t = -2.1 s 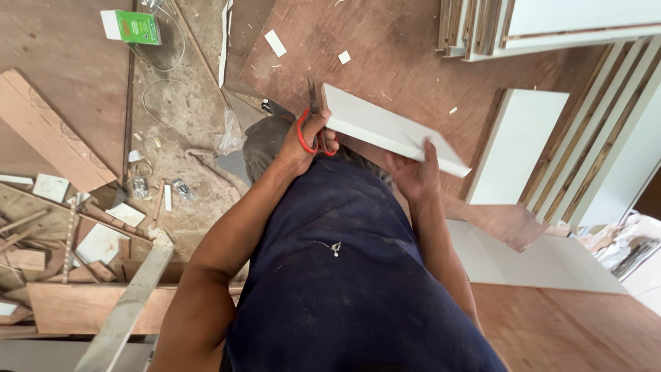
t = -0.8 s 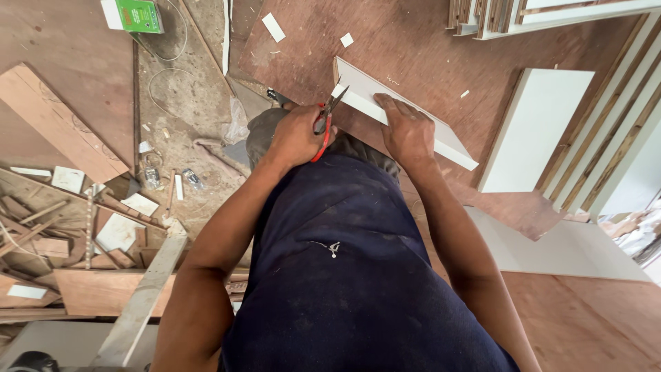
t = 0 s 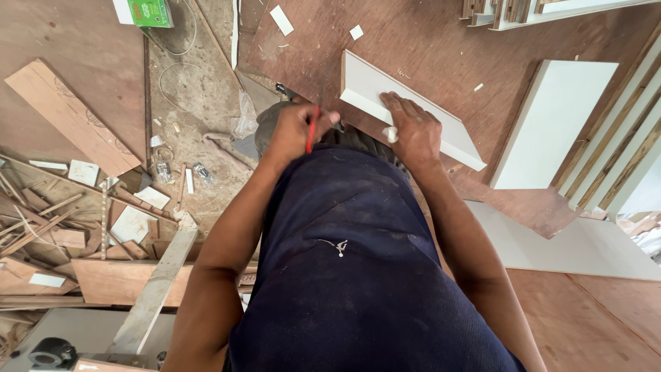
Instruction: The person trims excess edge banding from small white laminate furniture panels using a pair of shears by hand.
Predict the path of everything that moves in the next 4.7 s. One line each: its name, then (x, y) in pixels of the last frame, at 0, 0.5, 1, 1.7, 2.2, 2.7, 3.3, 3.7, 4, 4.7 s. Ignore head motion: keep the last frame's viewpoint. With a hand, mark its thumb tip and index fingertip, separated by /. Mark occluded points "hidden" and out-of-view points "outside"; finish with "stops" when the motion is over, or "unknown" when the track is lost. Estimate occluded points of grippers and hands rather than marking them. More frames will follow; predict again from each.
red-handled shears: (313, 124) (330, 100) (295, 105) (305, 114) (317, 139) (320, 148) (349, 149) (346, 117) (356, 112) (348, 118)
small white laminate panel: (410, 110) (415, 111) (556, 144) (573, 136) stops
small white laminate panel: (584, 4) (584, 4) (584, 4) (584, 4) outside outside (526, 104) (430, 112) stops
left hand: (338, 118)/(317, 128) (339, 92)/(338, 94) (301, 97)/(313, 101) (315, 109)/(324, 113) (335, 137)/(332, 136) (339, 143)/(336, 140) (368, 153)/(355, 134) (357, 126)/(343, 118) (364, 122)/(345, 119) (353, 129)/(342, 127)
right hand: (399, 126)/(386, 94) (398, 120)/(395, 92) (551, 155)/(583, 151) (619, 39)/(644, 37) unknown

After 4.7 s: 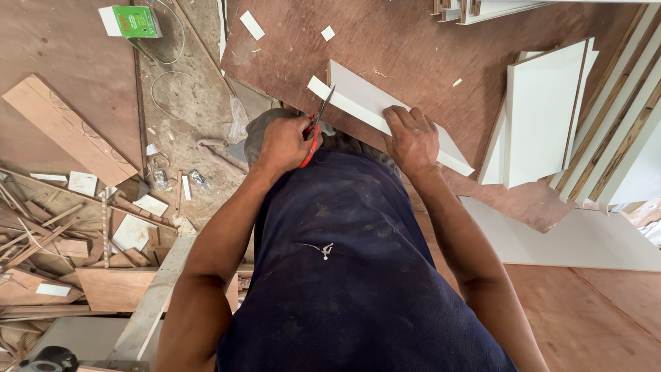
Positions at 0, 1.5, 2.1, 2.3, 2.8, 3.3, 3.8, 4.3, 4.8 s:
red-handled shears: (316, 124) (282, 137) (315, 127) (317, 142) (315, 164) (255, 98) (266, 121) (274, 142) (278, 142)
small white laminate panel: (393, 117) (519, 31) (466, 1) (482, 9) (511, 28) (505, 84) (570, 179) (545, 115) (553, 116)
left hand: (321, 135)/(310, 133) (300, 135)/(290, 111) (323, 138)/(309, 105) (320, 153)/(304, 133) (330, 168)/(297, 163) (286, 111)/(268, 79) (282, 117)/(274, 106) (292, 138)/(278, 128) (295, 146)/(281, 134)
right hand: (385, 126)/(387, 112) (536, 94)/(538, 72) (505, 107)/(495, 93) (523, 123)/(512, 118) (543, 169)/(533, 160) (551, 173)/(572, 143) (646, 189)/outside (625, 81)/(635, 69) outside

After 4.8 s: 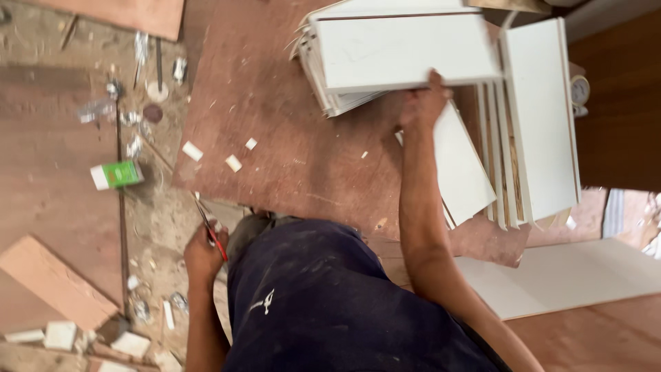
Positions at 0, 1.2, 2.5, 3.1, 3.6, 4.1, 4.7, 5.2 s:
red-handled shears: (211, 229) (238, 204) (219, 204) (237, 193) (211, 219) (237, 211) (240, 213) (228, 214)
small white laminate panel: (405, 50) (251, 194) (269, 195) (291, 196) (303, 159) (293, 197) (300, 201) (305, 202)
left hand: (225, 229)/(214, 223) (242, 212)/(233, 206) (236, 205)/(237, 209) (239, 183)/(250, 194) (223, 214)/(218, 203) (246, 218)/(238, 211) (243, 220)/(236, 218) (242, 208)/(240, 220)
right hand: (431, 73)/(435, 74) (286, 204)/(269, 185) (286, 210)/(268, 191) (335, 202)/(320, 205) (329, 188)/(342, 179) (288, 200)/(283, 186) (288, 214)/(282, 195) (292, 216)/(287, 196)

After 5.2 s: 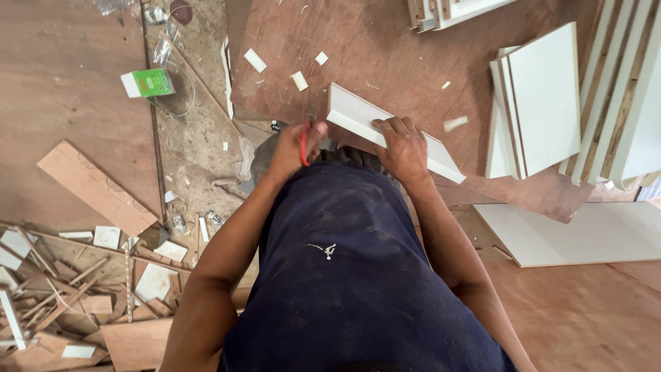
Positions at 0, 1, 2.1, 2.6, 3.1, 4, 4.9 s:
red-handled shears: (307, 136) (329, 119) hidden (280, 149) (327, 138) (336, 137) (338, 112)
small white laminate panel: (393, 131) (555, 107) (548, 118) stops
small white laminate panel: outside outside outside (578, 12) (409, 118) stops
left hand: (325, 131)/(318, 144) (331, 111)/(334, 114) (436, 55)/(469, 47) (287, 138)/(292, 135) (341, 143)/(329, 133) (342, 141)/(332, 143) (344, 102)/(349, 117)
right hand: (378, 146)/(377, 123) (519, 133)/(544, 115) outside (547, 39)/(565, 9) (404, 129)/(400, 110) (399, 137)/(394, 116) (399, 133)/(396, 114)

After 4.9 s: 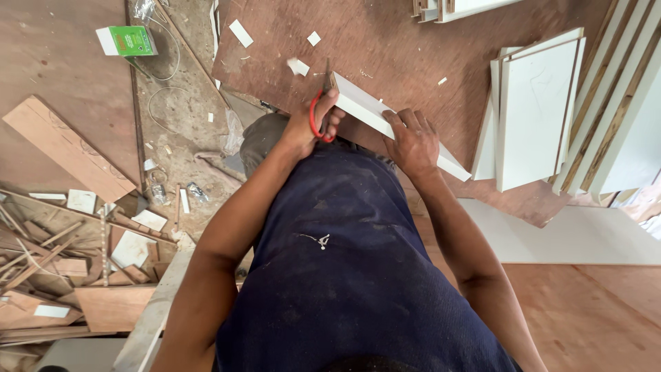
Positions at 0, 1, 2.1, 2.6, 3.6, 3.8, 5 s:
red-handled shears: (324, 103) (322, 123) (347, 140) (333, 123) (350, 132) (353, 133) (336, 148)
small white laminate panel: (395, 124) (509, 10) (523, 35) (508, 40) (580, 186) (578, 150) (542, 117)
small white laminate panel: (480, 5) (480, 5) (480, 5) (480, 5) (480, 5) (480, 5) outside
left hand: (331, 94)/(336, 109) (338, 125)/(332, 84) (353, 136)/(335, 134) (368, 158)/(376, 124) (369, 138)/(355, 131) (371, 141)/(354, 134) (351, 149)/(336, 138)
right hand: (386, 132)/(386, 112) (524, 83)/(521, 70) (537, 139)/(531, 138) (533, 134)/(531, 129) (601, 219)/(611, 221) (645, 170)/outside outside

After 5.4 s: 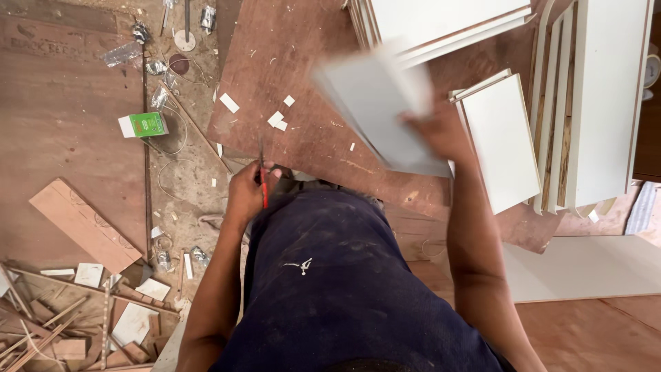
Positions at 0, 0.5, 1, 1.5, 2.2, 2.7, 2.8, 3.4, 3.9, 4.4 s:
red-handled shears: (262, 176) (286, 162) (291, 159) (290, 165) (234, 152) (249, 157) (254, 145) (263, 121) (266, 142) (275, 145)
small white laminate panel: (382, 112) (353, 148) (354, 150) (353, 151) (359, 147) (349, 52) (335, 47) (352, 62) (380, 79) (375, 88)
left hand: (279, 172)/(269, 165) (298, 168)/(286, 162) (299, 166)/(285, 167) (296, 166)/(286, 170) (251, 148)/(251, 138) (269, 152)/(251, 126) (274, 146)/(251, 118) (271, 131)/(256, 103) (273, 144)/(253, 140) (288, 149)/(264, 148)
right hand: (404, 116)/(413, 100) (349, 150)/(343, 132) (350, 155)/(341, 139) (349, 157)/(341, 141) (360, 148)/(366, 130) (407, 97)/(397, 85) (399, 97)/(389, 86) (410, 109)/(403, 104) (437, 140)/(426, 131) (439, 143)/(430, 137)

